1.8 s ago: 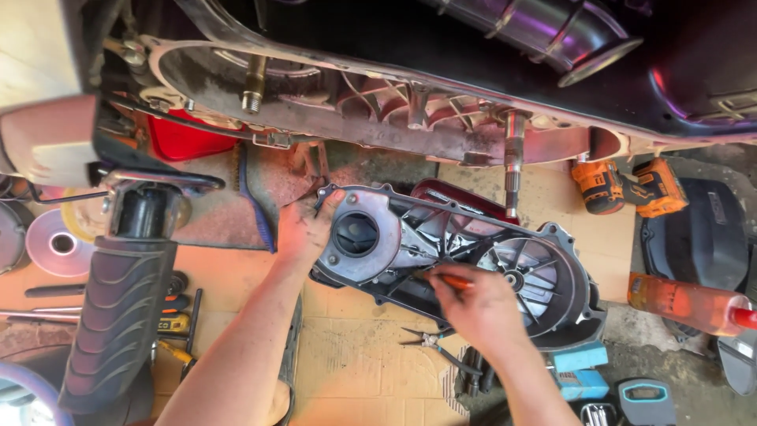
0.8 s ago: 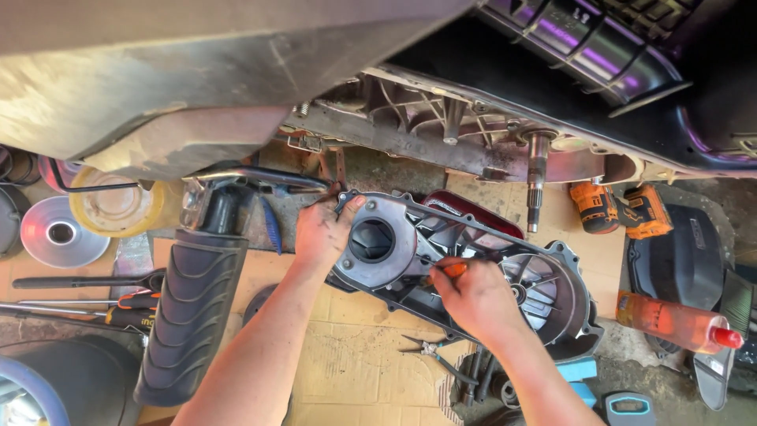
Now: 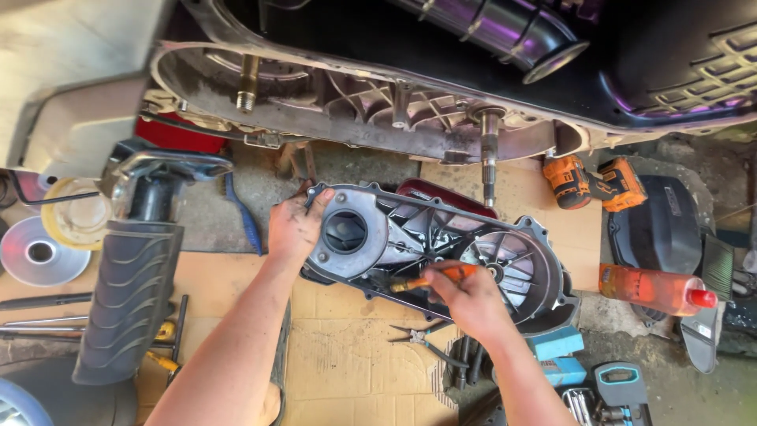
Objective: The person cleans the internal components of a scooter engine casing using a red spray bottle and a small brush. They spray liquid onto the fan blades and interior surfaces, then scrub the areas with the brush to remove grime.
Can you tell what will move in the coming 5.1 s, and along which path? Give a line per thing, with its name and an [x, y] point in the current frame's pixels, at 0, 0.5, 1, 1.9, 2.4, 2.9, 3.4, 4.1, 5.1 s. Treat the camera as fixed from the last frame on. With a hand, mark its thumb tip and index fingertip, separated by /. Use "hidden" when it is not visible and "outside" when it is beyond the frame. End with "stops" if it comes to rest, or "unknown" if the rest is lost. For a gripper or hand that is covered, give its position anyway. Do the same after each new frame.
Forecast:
black and silver scooter transmission cover: [438, 259] [436, 255] [438, 254] [437, 247] [438, 246] [437, 247] [432, 241] [432, 234] [430, 241]
small orange-handled brush: [423, 280] [447, 299] [431, 280] [419, 285] [454, 289] [443, 298] [458, 281] [456, 274] [476, 273]
left hand: [331, 189]/[316, 219] [329, 188]/[317, 202] [331, 185]/[313, 209] [330, 180]/[313, 201] [332, 179]/[316, 208] [332, 177]/[313, 209] [326, 173]/[301, 197] [329, 171]/[308, 199] [328, 177]/[311, 199]
right hand: [434, 269]/[426, 273] [434, 300]/[429, 291] [429, 289]/[426, 279] [414, 289]/[410, 279] [442, 295]/[439, 281] [439, 297]/[437, 290] [449, 288]/[449, 277] [446, 281]/[445, 269] [469, 277]/[467, 270]

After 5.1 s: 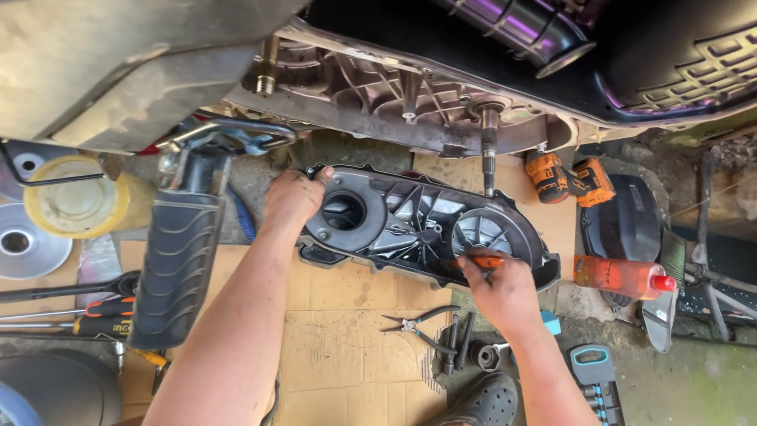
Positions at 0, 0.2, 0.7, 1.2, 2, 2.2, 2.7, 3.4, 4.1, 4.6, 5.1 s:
small orange-handled brush: [473, 262] [474, 253] [455, 250] [458, 266] [459, 256] [440, 258] [475, 271] [474, 274] [444, 230] [427, 212] [440, 230]
right hand: [467, 265]/[465, 259] [476, 257]/[472, 251] [455, 253]/[453, 250] [452, 264]/[447, 260] [453, 263]/[446, 258] [437, 263]/[430, 257] [468, 270]/[461, 268] [463, 277]/[461, 266] [445, 238]/[455, 236] [428, 222]/[442, 220] [437, 249]/[451, 249]

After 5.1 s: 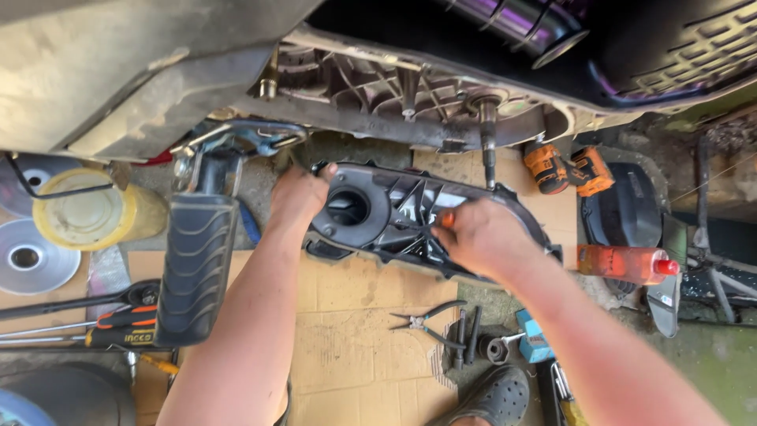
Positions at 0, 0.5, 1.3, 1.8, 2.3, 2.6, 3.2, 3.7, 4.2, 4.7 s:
black and silver scooter transmission cover: [432, 225] [428, 228] [428, 232] [430, 232] [437, 230] [436, 231] [428, 232] [426, 234] [428, 241] [427, 230]
small orange-handled brush: [445, 224] [445, 228] [442, 223] [465, 240] [455, 232] [442, 240] [444, 235] [439, 239] [449, 251] [455, 260]
right hand: [442, 242]/[456, 242] [444, 233]/[460, 237] [439, 231]/[454, 233] [457, 248]/[453, 244] [447, 243]/[444, 241] [436, 253]/[434, 252] [442, 244]/[462, 247] [437, 247]/[448, 245] [441, 262]/[438, 262] [452, 267]/[444, 257]

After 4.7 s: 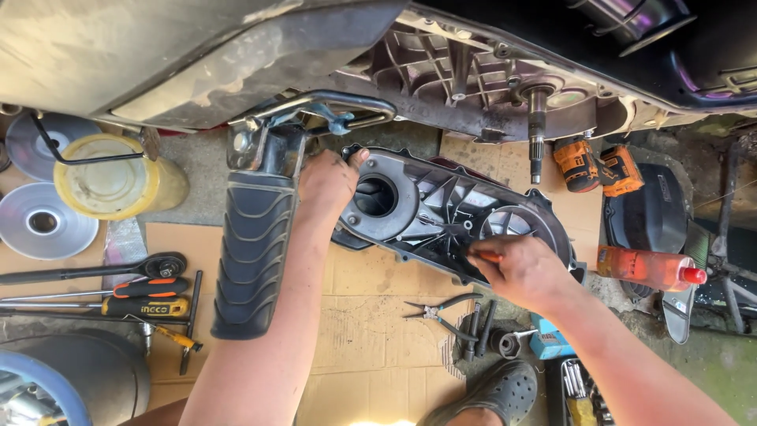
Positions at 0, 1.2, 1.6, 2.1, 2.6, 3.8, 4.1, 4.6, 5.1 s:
small orange-handled brush: [480, 256] [505, 281] [512, 306] [502, 253] [518, 285] [494, 264] [489, 280] [513, 279] [495, 279]
left hand: [366, 152]/[341, 180] [358, 163]/[338, 193] [366, 166]/[348, 197] [363, 168]/[347, 194] [362, 175]/[342, 196] [359, 172]/[339, 195] [358, 170]/[339, 194] [357, 175]/[345, 189] [354, 174]/[339, 197]
right hand: [476, 262]/[469, 251] [493, 281]/[497, 282] [501, 304]/[499, 287] [492, 264]/[485, 254] [506, 283]/[500, 277] [487, 272]/[485, 278] [487, 282]/[489, 280] [503, 276]/[491, 278] [492, 283]/[484, 273]

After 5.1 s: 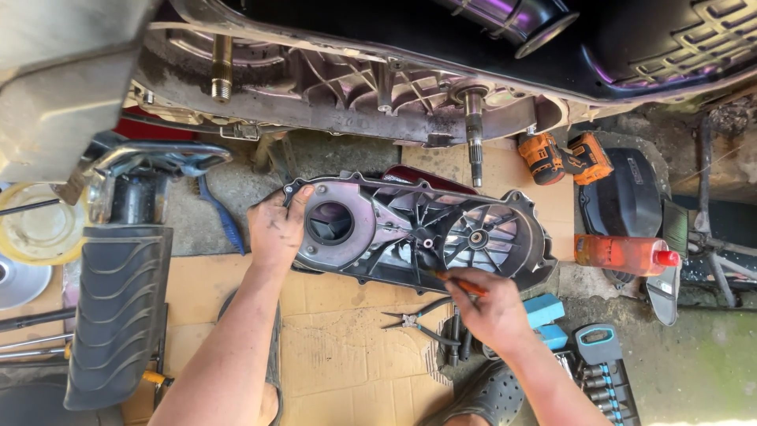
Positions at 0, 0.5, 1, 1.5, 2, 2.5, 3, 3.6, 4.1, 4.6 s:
small orange-handled brush: [458, 282] [434, 272] [407, 269] [432, 274] [430, 220] [442, 230] [421, 215] [440, 229] [421, 246] [440, 232]
right hand: [454, 286]/[447, 276] [422, 280]/[418, 272] [406, 285]/[402, 264] [425, 281]/[421, 268] [427, 226]/[420, 222] [443, 230]/[436, 228] [415, 218]/[419, 222] [429, 227]/[428, 222] [420, 252]/[412, 241] [444, 230]/[436, 225]

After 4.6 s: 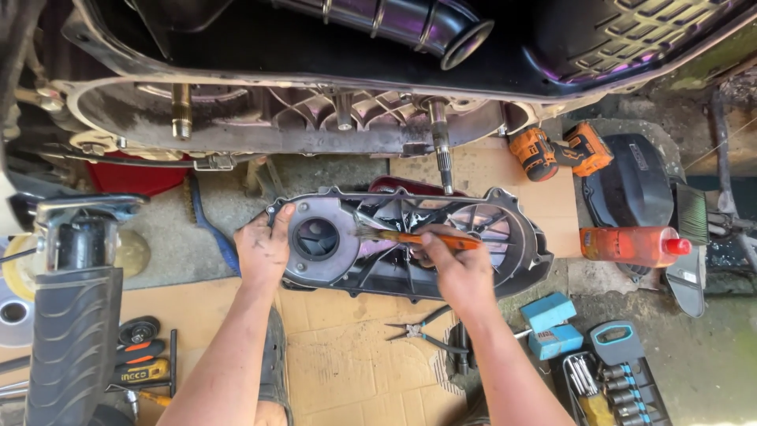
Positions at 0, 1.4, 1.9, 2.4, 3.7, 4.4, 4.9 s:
small orange-handled brush: [420, 239] [409, 213] [427, 231] [461, 234] [379, 239] [392, 233] [365, 239]
left hand: [290, 205]/[280, 230] [299, 191]/[288, 219] [305, 192]/[292, 216] [304, 191]/[290, 218] [305, 190]/[293, 216] stops
right hand: [424, 237]/[416, 232] [396, 216]/[390, 206] [413, 233]/[411, 219] [447, 239]/[445, 227] [380, 241]/[377, 227] [389, 234]/[387, 220] [376, 253]/[368, 230]

